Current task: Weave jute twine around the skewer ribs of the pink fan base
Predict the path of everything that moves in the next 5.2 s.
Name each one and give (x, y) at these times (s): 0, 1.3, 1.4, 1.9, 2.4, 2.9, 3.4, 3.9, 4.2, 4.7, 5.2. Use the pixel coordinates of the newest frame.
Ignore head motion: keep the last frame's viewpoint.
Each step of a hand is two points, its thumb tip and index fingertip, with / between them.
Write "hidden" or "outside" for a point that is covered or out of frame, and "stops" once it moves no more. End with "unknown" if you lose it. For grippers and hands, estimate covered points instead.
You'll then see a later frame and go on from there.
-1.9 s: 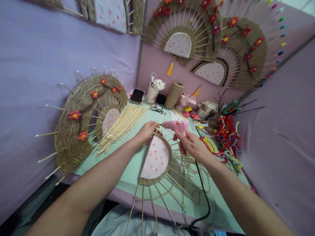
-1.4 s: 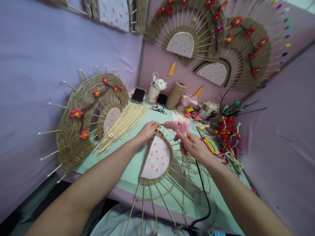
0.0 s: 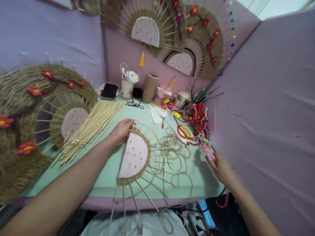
pink dotted fan base with bare skewer ribs: (135, 156) (137, 159) (138, 160) (131, 143) (133, 157) (133, 159) (133, 160) (132, 158) (130, 157) (129, 156) (127, 157)
pink hot glue gun: (209, 153) (205, 164) stops
loose jute twine strand: (170, 149) (169, 146) (169, 146) (166, 145) (170, 160) (171, 161) (171, 162) (170, 159) (165, 156) (163, 157) (160, 155)
left hand: (134, 120)/(135, 123) (143, 138)/(135, 125) (143, 138)/(136, 125) (136, 120)/(132, 116) (147, 129)/(144, 126) (148, 132)/(145, 128) (148, 132)/(145, 128) (144, 131)/(144, 124) (141, 133)/(145, 122) (140, 130)/(144, 122) (142, 123)/(142, 123)
right hand: (205, 155)/(208, 158) (177, 133)/(177, 134) (177, 134)/(177, 135) (171, 124)/(172, 122) (147, 125)/(147, 120) (149, 124)/(150, 124) (148, 126)/(149, 126) (150, 126)/(151, 127) (152, 126)/(154, 125) (152, 128)/(153, 127) (150, 129)/(151, 128)

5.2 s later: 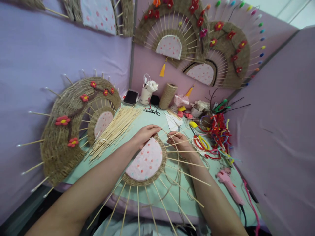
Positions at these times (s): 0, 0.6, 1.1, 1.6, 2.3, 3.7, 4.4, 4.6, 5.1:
left hand: (163, 129)/(162, 129) (163, 129)/(161, 130) (160, 126)/(160, 131) (164, 131)/(160, 133) (158, 125)/(160, 131) (162, 134)/(159, 134) (156, 128)/(156, 129) (157, 130)/(157, 130) (156, 127)/(158, 129)
right hand: (169, 136)/(170, 135) (168, 137)/(167, 135) (167, 136)/(167, 136) (167, 137)/(166, 136) (167, 137)/(166, 137) (183, 128)/(183, 126) (172, 147)/(169, 148) stops

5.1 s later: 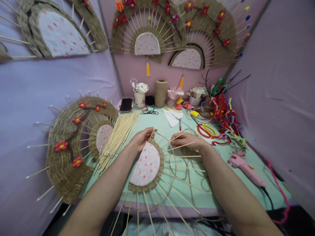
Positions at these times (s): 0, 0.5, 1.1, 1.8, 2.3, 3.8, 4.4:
pink dotted fan base with bare skewer ribs: (146, 165) (146, 166) (147, 167) (147, 157) (139, 148) (141, 137) (159, 151)
loose jute twine strand: (178, 161) (177, 162) (180, 161) (183, 158) (183, 155) (189, 141) (185, 159)
left hand: (153, 128)/(156, 130) (155, 132)/(156, 132) (156, 131)/(158, 133) (154, 133)/(157, 127) (142, 126)/(145, 120) (134, 118)/(135, 116) (152, 128)/(152, 120)
right hand: (171, 143)/(172, 146) (172, 142)/(173, 145) (173, 143)/(174, 145) (174, 131)/(174, 131) (176, 129)/(175, 128) (207, 76)/(206, 78) (218, 144)/(214, 143)

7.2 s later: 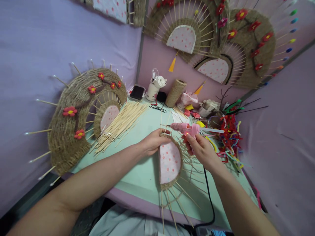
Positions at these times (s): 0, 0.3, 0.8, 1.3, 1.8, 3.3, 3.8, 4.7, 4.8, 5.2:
loose jute twine strand: (190, 165) (190, 165) (190, 165) (190, 165) (190, 165) (191, 155) stops
left hand: (172, 141)/(172, 132) (173, 142)/(172, 133) (172, 142)/(172, 133) (172, 142)/(172, 133) (172, 142)/(172, 133) (173, 137)/(170, 130) (173, 138)/(171, 131) (170, 124)/(171, 129) (168, 121)/(169, 128) (166, 119)/(166, 126)
right hand: (185, 134)/(185, 144) (186, 134)/(186, 143) (186, 134)/(186, 143) (185, 134)/(187, 144) (187, 134)/(189, 145) (174, 122)/(172, 120) stops

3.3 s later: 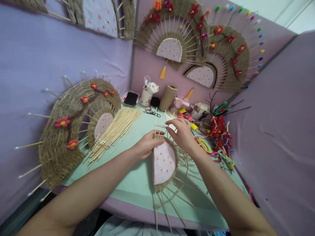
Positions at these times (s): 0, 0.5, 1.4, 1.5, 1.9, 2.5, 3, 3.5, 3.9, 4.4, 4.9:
left hand: (167, 141)/(164, 134) (167, 142)/(165, 136) (163, 128)/(164, 134) (160, 126)/(163, 132) (159, 124)/(159, 131) (158, 126)/(155, 131) stops
right hand: (167, 127)/(165, 125) (166, 127)/(164, 128) (168, 128)/(166, 126) (168, 129)/(166, 126) (166, 128)/(164, 127) (161, 129)/(159, 130) stops

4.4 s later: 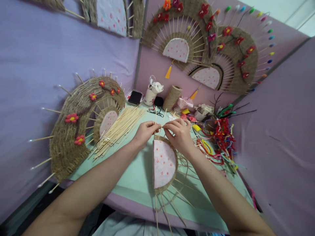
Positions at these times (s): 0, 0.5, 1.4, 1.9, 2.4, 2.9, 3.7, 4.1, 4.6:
pink dotted fan base with bare skewer ribs: (164, 164) (164, 163) (163, 164) (167, 163) (167, 163) (172, 164) (157, 153) (156, 159) (156, 160)
loose jute twine strand: (184, 161) (184, 160) (184, 161) (186, 160) (187, 154) (193, 151) (189, 152) (189, 150) (192, 150)
left hand: (161, 125)/(159, 131) (161, 124)/(158, 130) (161, 123)/(159, 128) (168, 136)/(165, 130) (169, 136)/(168, 133) (173, 144)/(174, 135) (169, 135)/(170, 132) (171, 142)/(172, 138) (171, 143)/(172, 140)
right hand: (165, 128)/(162, 129) (164, 128)/(162, 129) (164, 129)/(162, 129) (170, 129)/(168, 129) (185, 128)/(183, 124) (207, 135)/(209, 134) (188, 131)/(184, 131) (203, 132)/(204, 132) (181, 131)/(179, 131)

